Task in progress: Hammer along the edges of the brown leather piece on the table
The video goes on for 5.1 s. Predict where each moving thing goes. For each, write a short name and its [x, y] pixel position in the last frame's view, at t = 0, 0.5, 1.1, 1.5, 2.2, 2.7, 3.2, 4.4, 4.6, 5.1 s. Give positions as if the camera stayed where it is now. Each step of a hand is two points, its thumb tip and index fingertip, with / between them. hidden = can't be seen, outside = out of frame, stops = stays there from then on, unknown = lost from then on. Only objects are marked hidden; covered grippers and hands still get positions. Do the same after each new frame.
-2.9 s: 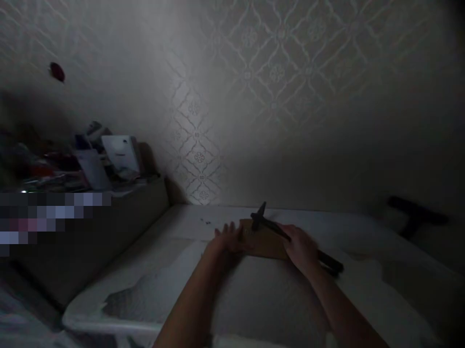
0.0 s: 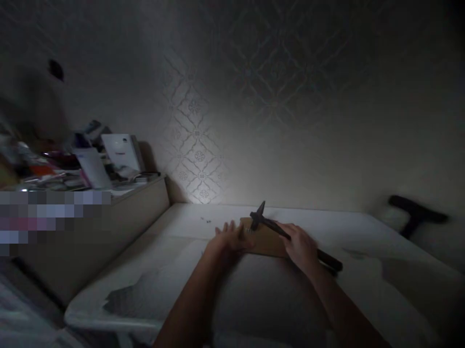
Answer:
black hammer: [291, 238] [292, 237] [293, 237] [293, 237] [293, 237] [293, 238] [293, 237] [328, 248] stops
right hand: [287, 237]/[275, 224] [286, 236]/[276, 224] [287, 237]/[276, 223] [286, 236]/[277, 223] [286, 235]/[277, 224] [286, 236]/[277, 224] [287, 236]/[277, 223] [317, 238]/[313, 233] [309, 232]/[306, 225] [264, 243]/[260, 235]

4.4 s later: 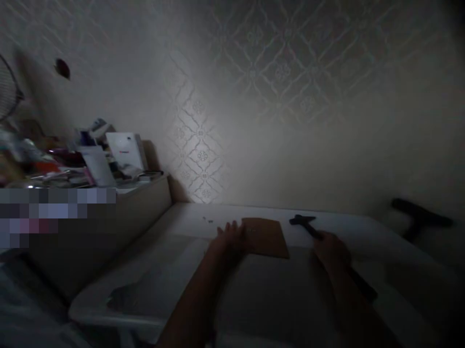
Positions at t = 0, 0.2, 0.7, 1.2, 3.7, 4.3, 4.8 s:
black hammer: [330, 250] [329, 250] [328, 252] [328, 252] [328, 252] [327, 251] [300, 235]
left hand: [256, 247]/[243, 224] [251, 234]/[243, 224] [215, 219]/[208, 213] [209, 225]/[210, 221] [257, 231]/[259, 232] [254, 235]/[258, 234] unknown
right hand: [318, 239]/[315, 234] [311, 233]/[308, 226] [265, 243]/[262, 236] [266, 244]/[262, 236] [265, 247]/[258, 233] [316, 238]/[312, 227] [292, 231]/[282, 220]

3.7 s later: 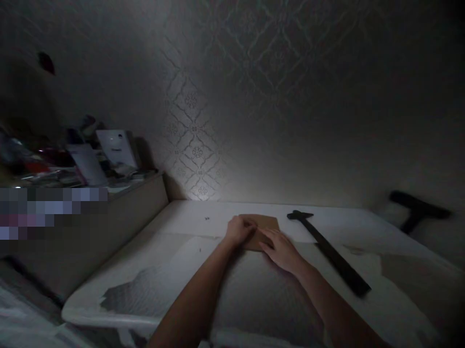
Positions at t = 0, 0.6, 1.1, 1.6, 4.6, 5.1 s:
black hammer: [325, 246] [324, 246] [296, 230] [293, 231] stops
right hand: [262, 243]/[255, 229] [314, 233]/[310, 222] [289, 227]/[279, 216] [287, 230]/[274, 218] stops

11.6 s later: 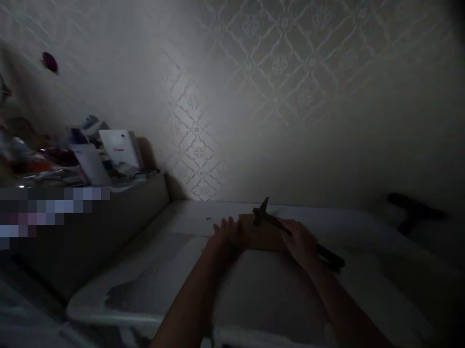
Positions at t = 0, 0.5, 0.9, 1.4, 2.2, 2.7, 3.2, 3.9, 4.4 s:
black hammer: [294, 234] [294, 234] [294, 234] [295, 232] [294, 233] [293, 235] [294, 232] [292, 234] [312, 238]
right hand: [286, 231]/[275, 219] [286, 231]/[276, 219] [287, 231]/[276, 220] [286, 230]/[277, 219] [286, 231]/[276, 219] [286, 231]/[275, 219] [286, 230]/[276, 218] [285, 232]/[274, 220] [302, 230]/[294, 219]

